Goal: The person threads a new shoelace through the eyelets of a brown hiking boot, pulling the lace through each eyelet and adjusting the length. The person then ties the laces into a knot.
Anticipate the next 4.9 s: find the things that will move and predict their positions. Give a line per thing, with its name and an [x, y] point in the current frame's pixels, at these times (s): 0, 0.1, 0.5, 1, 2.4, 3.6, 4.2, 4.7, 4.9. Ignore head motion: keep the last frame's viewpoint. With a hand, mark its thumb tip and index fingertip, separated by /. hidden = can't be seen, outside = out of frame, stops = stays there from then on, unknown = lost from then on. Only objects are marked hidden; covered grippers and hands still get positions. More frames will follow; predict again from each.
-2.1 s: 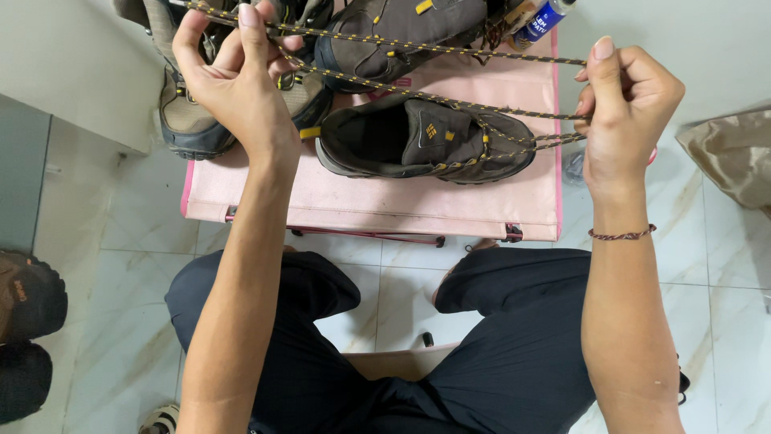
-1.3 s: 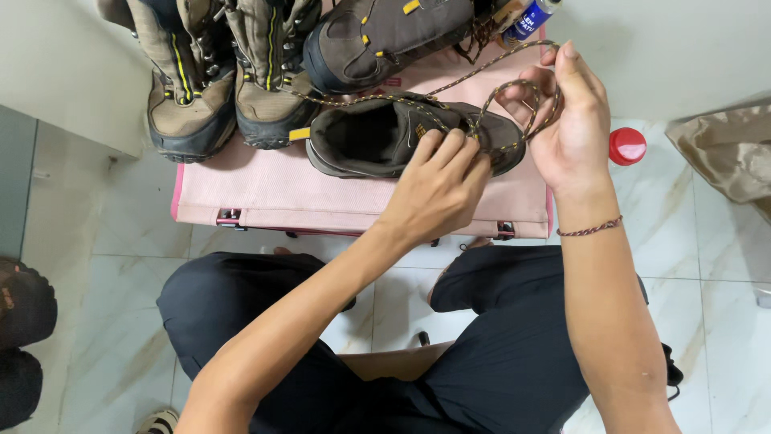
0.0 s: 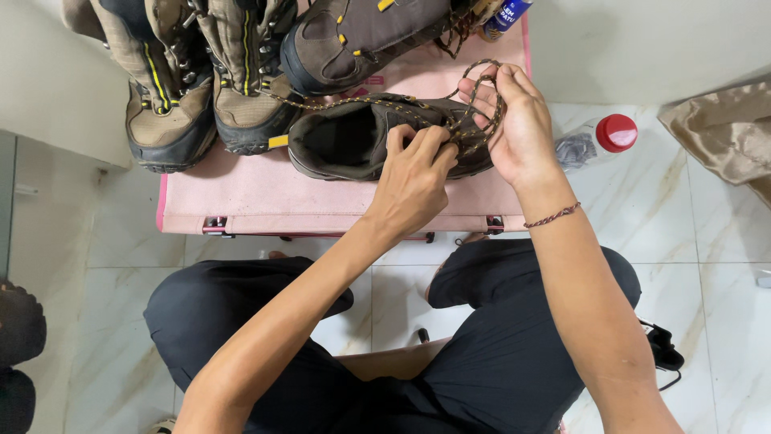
brown low-cut hiking boot: [388, 135] [387, 135] [391, 137] [399, 150] stops
brown shoelace with yellow flecks: [472, 99] [474, 97] [469, 89] [404, 91] [414, 105] [415, 108] [414, 109] [416, 104] [424, 111]
left hand: [441, 156]/[446, 161] [443, 154]/[446, 160] [448, 153]/[448, 148] [402, 96]/[411, 114] [357, 78]/[320, 81] [375, 84]/[313, 81] [359, 76]/[299, 77] [367, 80]/[306, 79] [376, 85]/[315, 84]
right hand: [501, 69]/[490, 76] [499, 71]/[490, 78] [528, 41]/[509, 47] [425, 97]/[414, 90] [457, 98]/[463, 139] [441, 104]/[445, 133] [459, 121]/[456, 133] [455, 103]/[453, 125] [457, 110]/[459, 134]

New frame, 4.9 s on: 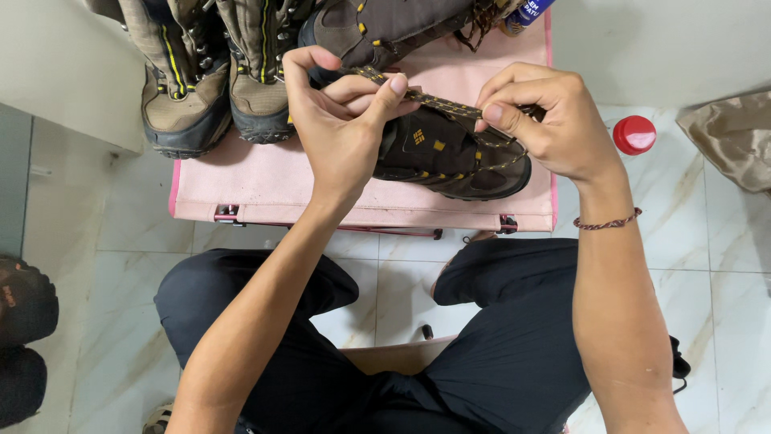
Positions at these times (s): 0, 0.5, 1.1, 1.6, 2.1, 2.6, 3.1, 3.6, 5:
brown shoelace with yellow flecks: [446, 105] [435, 96] [423, 107] [407, 104] [409, 100] [396, 99] [390, 98] [399, 81] [453, 98]
left hand: [399, 77]/[336, 73] [364, 60]/[304, 70] [345, 49]/[285, 64] [388, 77]/[326, 79] [353, 51]/[293, 60] [321, 36]/[234, 11] [296, 19]/[208, 0] [288, 7]/outside [357, 45]/[337, 45]
right hand: [479, 105]/[480, 131] [492, 110]/[484, 125] [502, 144]/[501, 151] [413, 119]/[417, 125] [439, 118]/[441, 137] [442, 133]/[448, 149] [444, 136]/[446, 151] [451, 114]/[451, 135] [476, 96]/[470, 75]

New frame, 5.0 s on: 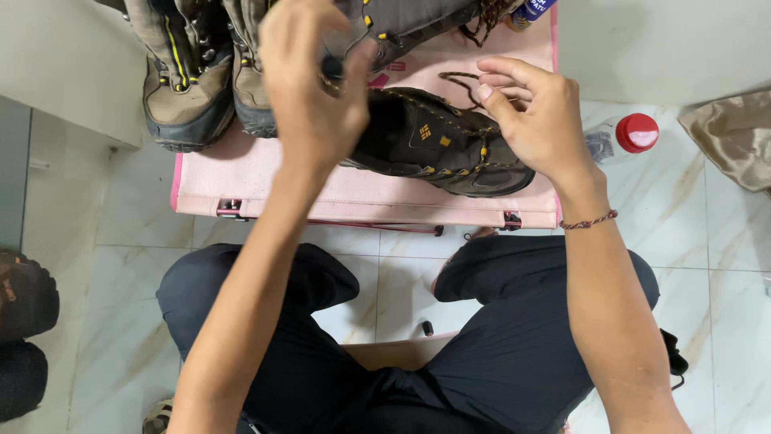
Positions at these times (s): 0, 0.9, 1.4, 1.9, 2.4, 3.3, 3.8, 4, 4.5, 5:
brown shoelace with yellow flecks: [460, 92] [457, 91] [466, 104] [475, 114] [456, 100] [447, 102] [433, 98] [428, 108] [415, 91] [406, 92]
left hand: [366, 36]/[345, 35] [477, 161]/[469, 169] [471, 159]/[467, 168] [472, 142]/[460, 148] [447, 101]/[433, 109] [453, 112]/[440, 137] [437, 95]/[426, 121] [412, 80]/[421, 92] [361, 42]/[363, 59] [372, 48]/[362, 66]
right hand: [484, 90]/[478, 68] [488, 210]/[469, 110] [487, 207]/[465, 113] [508, 129]/[496, 114] [464, 109]/[481, 94] [455, 122]/[467, 118] [445, 130]/[450, 104] [451, 126]/[448, 120] [457, 123]/[443, 109] [431, 113]/[417, 110]

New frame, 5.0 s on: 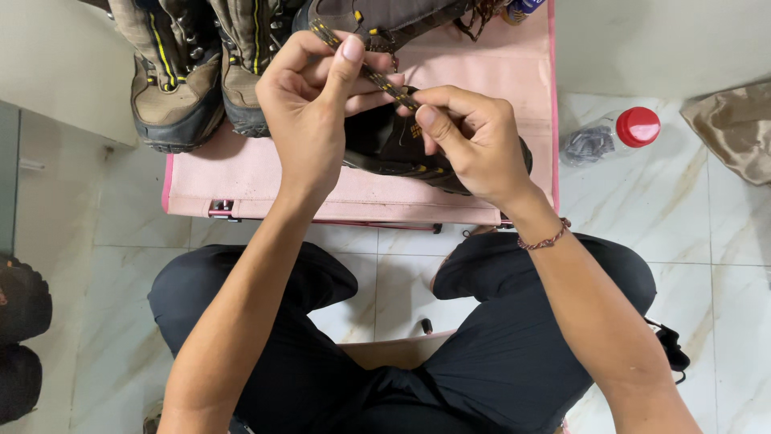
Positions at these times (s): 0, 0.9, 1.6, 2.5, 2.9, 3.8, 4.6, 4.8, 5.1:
brown shoelace with yellow flecks: [392, 88] [405, 108] [383, 98] [368, 87] [368, 85] [401, 84] [416, 75] [415, 81] [425, 86]
left hand: [354, 43]/[345, 62] [396, 80]/[377, 101] [332, 39]/[323, 61] outside/[206, 2] outside/[209, 6] [275, 20]/[260, 27] [274, 15]/[268, 25] [281, 17]/[265, 28] [271, 13]/[266, 22]
right hand: [419, 110]/[405, 106] [408, 137]/[427, 164] [419, 126]/[413, 164] [459, 109]/[445, 145] [456, 124]/[432, 117] [503, 119]/[520, 142] [505, 91]/[502, 120] [512, 107]/[516, 135] [533, 106]/[539, 133]

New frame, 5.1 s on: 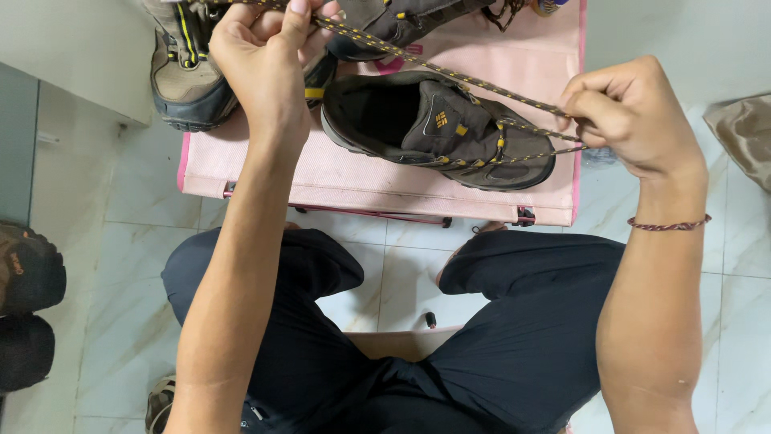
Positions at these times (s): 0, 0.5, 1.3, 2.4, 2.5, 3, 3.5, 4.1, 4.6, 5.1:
brown low-cut hiking boot: [437, 130] [437, 130] [437, 130] [435, 131] [436, 128] [441, 133] [435, 137] [431, 132] [442, 115] [452, 90]
brown shoelace with yellow flecks: [455, 76] [453, 66] [505, 76] [474, 90] [474, 89] [493, 85] [465, 107] [452, 91] [453, 75] [451, 58]
left hand: outside/[297, 1] outside/[240, 15] outside [441, 136]/[409, 141] [435, 138]/[405, 141] [435, 132]/[391, 146] [425, 147]/[400, 148] [382, 168]/[385, 157] [399, 135]/[410, 146] [424, 103]/[417, 116]
right hand: [566, 103]/[569, 132] [550, 104]/[557, 132] [637, 8]/[610, 29] [501, 102]/[485, 94] [503, 103]/[490, 97] [530, 86]/[516, 79] [508, 125]/[474, 105] [458, 128]/[461, 94] [464, 121]/[478, 94] [478, 102]/[504, 83]

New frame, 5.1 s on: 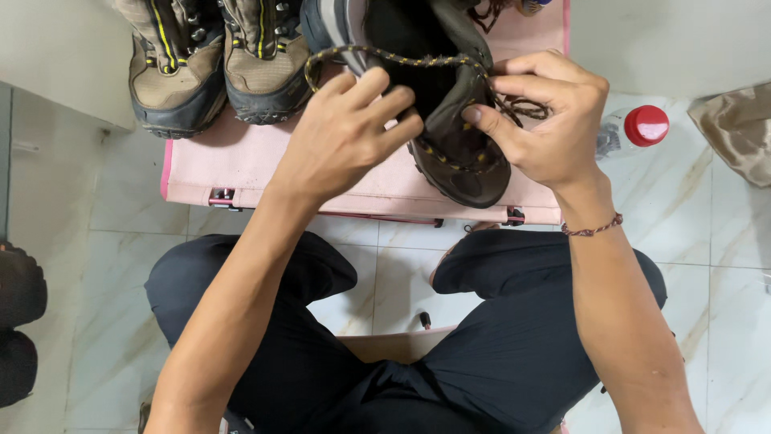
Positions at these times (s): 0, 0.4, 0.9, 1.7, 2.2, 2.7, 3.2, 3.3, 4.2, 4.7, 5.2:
brown low-cut hiking boot: [436, 94] [415, 83] [415, 83] [415, 83] [415, 83] [408, 82] stops
brown shoelace with yellow flecks: [434, 61] [447, 37] [424, 33] [440, 31] [403, 159] [450, 117] [455, 165] [455, 166] [469, 165] stops
left hand: [408, 107]/[401, 121] [352, 37]/[348, 66] [326, 77]/[354, 54] [213, 1]/[259, 36] outside/[270, 30] [439, 123]/[436, 134] [430, 118]/[428, 124] [431, 115]/[430, 120] [439, 114]/[440, 112] [429, 128]/[428, 126] [431, 127]/[431, 138]
right hand: [462, 105]/[488, 86] [458, 95]/[465, 73] [466, 89]/[468, 75] [537, 75]/[544, 47] [475, 123]/[456, 122] [455, 123]/[455, 116] [448, 117]/[456, 103] [446, 113]/[459, 92] [466, 89]/[474, 94] stops

